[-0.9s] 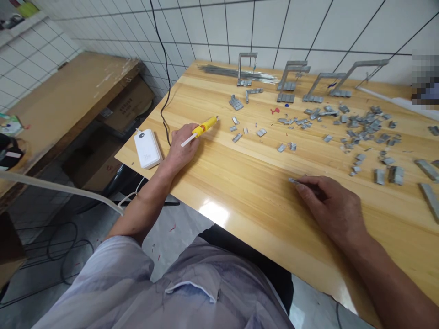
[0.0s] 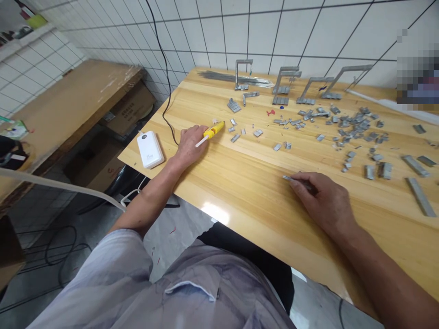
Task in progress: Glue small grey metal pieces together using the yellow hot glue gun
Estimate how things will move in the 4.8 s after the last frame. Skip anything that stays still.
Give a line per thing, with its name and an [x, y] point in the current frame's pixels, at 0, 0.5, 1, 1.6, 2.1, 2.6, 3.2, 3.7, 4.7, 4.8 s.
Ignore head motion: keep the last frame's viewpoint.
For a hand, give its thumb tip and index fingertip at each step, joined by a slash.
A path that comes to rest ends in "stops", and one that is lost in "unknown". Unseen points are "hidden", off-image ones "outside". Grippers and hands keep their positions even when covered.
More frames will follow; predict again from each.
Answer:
yellow hot glue gun: [213, 132] [205, 127] [212, 132] [212, 131] [211, 129] [208, 126] [202, 132] [201, 129] [198, 117] [198, 117]
left hand: [204, 139]/[208, 135] [200, 132]/[204, 128] [204, 138]/[208, 136] [204, 138]/[208, 135] [204, 137]/[208, 133] [204, 133]/[207, 131] [196, 139]/[200, 137] [194, 136]/[198, 134] [196, 126]/[196, 126] [197, 125]/[196, 125]

